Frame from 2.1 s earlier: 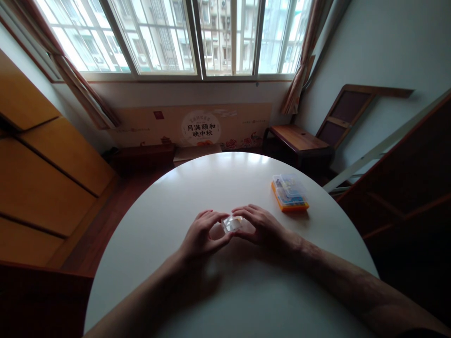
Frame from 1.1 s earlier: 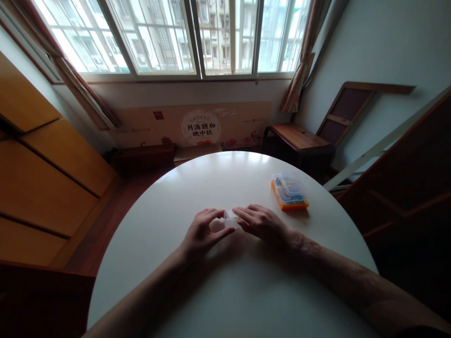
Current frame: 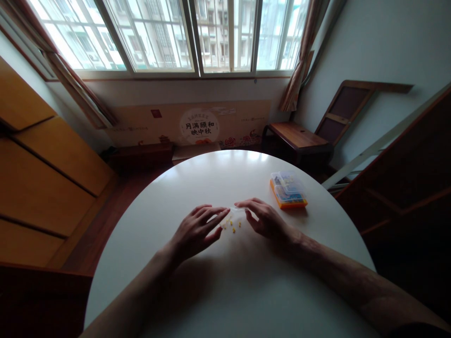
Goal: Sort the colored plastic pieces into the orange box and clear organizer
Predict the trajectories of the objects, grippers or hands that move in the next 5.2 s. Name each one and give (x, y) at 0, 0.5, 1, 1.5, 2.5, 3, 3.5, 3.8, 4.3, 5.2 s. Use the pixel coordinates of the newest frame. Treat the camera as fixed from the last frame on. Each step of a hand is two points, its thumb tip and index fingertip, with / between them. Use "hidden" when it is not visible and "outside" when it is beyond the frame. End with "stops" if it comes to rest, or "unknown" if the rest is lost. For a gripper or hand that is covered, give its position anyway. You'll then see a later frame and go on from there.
small clear plastic box: (231, 216) (226, 218) (198, 195) stops
small clear plastic box: (288, 183) (288, 183) (285, 180) (284, 179) (230, 213) stops
left hand: (219, 225)/(231, 212) (221, 227)/(221, 211) (199, 200)/(190, 193) (197, 201)/(188, 194) (227, 226)/(225, 207) (227, 225)/(226, 208) (227, 225)/(226, 208) (228, 225)/(226, 207) (229, 224)/(225, 208) (232, 225)/(226, 209)
right hand: (248, 213)/(236, 207) (245, 212)/(240, 196) (274, 181)/(287, 164) (279, 180)/(281, 168) (237, 225)/(230, 208) stops

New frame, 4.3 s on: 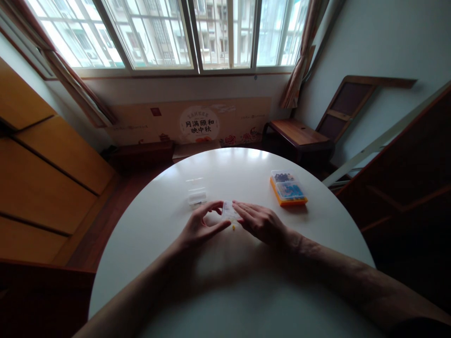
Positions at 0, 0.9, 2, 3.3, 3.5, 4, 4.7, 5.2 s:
small clear plastic box: (230, 211) (229, 212) (232, 203) (217, 191) stops
small clear plastic box: (290, 190) (290, 190) (290, 190) (290, 190) (290, 190) (290, 190) (281, 187) (290, 193)
left hand: (228, 221)/(224, 205) (231, 222)/(225, 206) (216, 213)/(220, 202) (192, 201)/(190, 195) (193, 202)/(194, 200) (192, 202)/(194, 201) (200, 205)/(203, 198) (208, 212)/(211, 206)
right hand: (238, 221)/(229, 207) (239, 221)/(228, 208) (251, 207)/(247, 200) (231, 176)/(229, 177) (228, 177)/(226, 177) (227, 177)/(225, 178) (267, 182)/(263, 177) (289, 206)/(281, 191)

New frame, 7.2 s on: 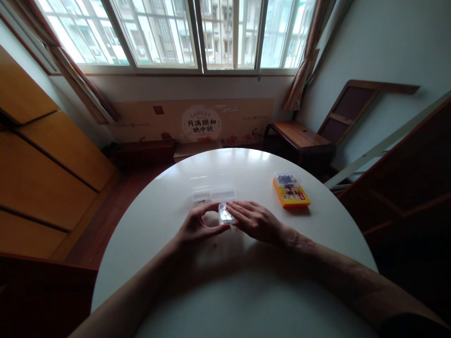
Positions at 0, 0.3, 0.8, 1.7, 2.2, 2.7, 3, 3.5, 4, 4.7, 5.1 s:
small clear plastic box: (228, 213) (227, 213) (229, 213) (226, 215) (230, 209) (232, 208) (235, 212) (233, 208) (235, 209) (238, 212) (234, 199)
blue plastic pieces: hidden hidden hidden hidden hidden hidden (242, 217) (231, 212) (229, 215) stops
left hand: (229, 225)/(227, 205) (229, 224)/(228, 205) (230, 224)/(228, 205) (228, 222)/(226, 206) (234, 216)/(229, 204) (235, 219)/(231, 202) (234, 221)/(231, 202) (224, 217)/(224, 194) (223, 219)/(228, 197) (221, 221)/(235, 208) (218, 213)/(222, 193)
right hand: (234, 223)/(224, 209) (234, 222)/(223, 209) (240, 222)/(226, 209) (236, 223)/(225, 210) (242, 215)/(232, 209) (244, 217)/(235, 214) (248, 216)/(238, 212) (249, 207)/(241, 199) (247, 212)/(245, 202) (253, 209)/(249, 203) (249, 196)/(248, 193)

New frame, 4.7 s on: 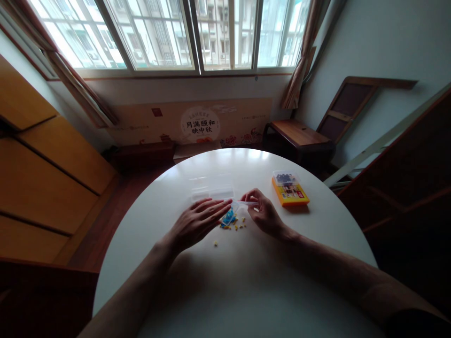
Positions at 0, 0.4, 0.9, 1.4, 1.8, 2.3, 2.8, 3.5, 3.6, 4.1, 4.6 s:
small clear plastic box: (235, 212) (229, 198) (234, 189) (241, 189) stops
small clear plastic box: (285, 178) (285, 178) (285, 178) (285, 178) (285, 178) (285, 177) (285, 185) (226, 214) (226, 216) (232, 217) (231, 210)
dark brown plastic pieces: (285, 178) (285, 178) (285, 178) (285, 178) (285, 178) (285, 177) (284, 185) (229, 215) (230, 216) (233, 216) (226, 215)
left hand: (218, 221)/(231, 208) (215, 213)/(218, 194) (220, 217)/(224, 204) (219, 219)/(224, 209) (220, 219)/(225, 209) (220, 219)/(225, 209) (222, 219)/(225, 206) (225, 227)/(225, 204) (226, 227)/(226, 205) (227, 228)/(226, 202) (221, 219)/(222, 201)
right hand: (250, 209)/(246, 202) (246, 196)/(245, 192) (248, 179)/(245, 176) (246, 174)/(241, 173) (242, 175)/(239, 171) (280, 186)/(277, 170) (278, 195)/(274, 179) (234, 225)/(222, 211) (234, 225)/(222, 213) (242, 217)/(230, 207) (247, 212)/(242, 201)

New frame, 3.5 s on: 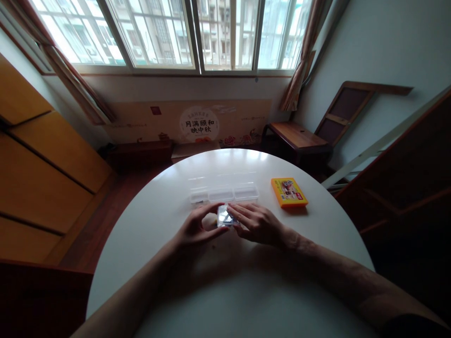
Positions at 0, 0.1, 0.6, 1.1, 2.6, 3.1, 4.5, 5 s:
small clear plastic box: (228, 215) (229, 217) (234, 218) (233, 211) (233, 210) (274, 183) (261, 186) (260, 186)
dark brown plastic pieces: (231, 216) (231, 217) (235, 217) (227, 215) (232, 238) stops
left hand: (226, 228)/(226, 205) (227, 228)/(227, 206) (228, 229)/(227, 203) (222, 220)/(223, 202) (220, 221)/(226, 202) (207, 202)/(207, 190) (201, 202)/(201, 196) (202, 202)/(202, 196)
right hand: (235, 226)/(223, 212) (235, 226)/(223, 214) (243, 218)/(232, 207) (248, 213)/(243, 202) (252, 194)/(246, 189) (277, 167)/(268, 165) (264, 174)/(259, 171) (268, 174)/(266, 164)

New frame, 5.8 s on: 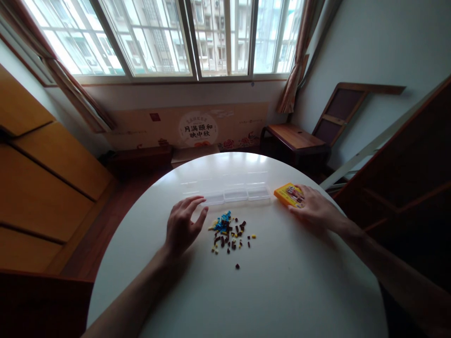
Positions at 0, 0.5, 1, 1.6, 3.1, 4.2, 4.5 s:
orange hinged plastic box: (292, 197) (249, 220) (218, 224) (213, 224) (218, 215) (229, 203) (242, 200)
left hand: (206, 207)/(207, 202) (227, 248)/(224, 207) (216, 240)/(211, 206) (213, 237)/(208, 201) (204, 220)/(207, 205) (212, 224)/(214, 212) (221, 228)/(223, 215)
right hand: (289, 206)/(292, 187) (259, 238)/(244, 206) (235, 241)/(216, 208) (230, 218)/(218, 206) (248, 219)/(227, 210) (256, 186)/(256, 184) (259, 201)/(256, 198)

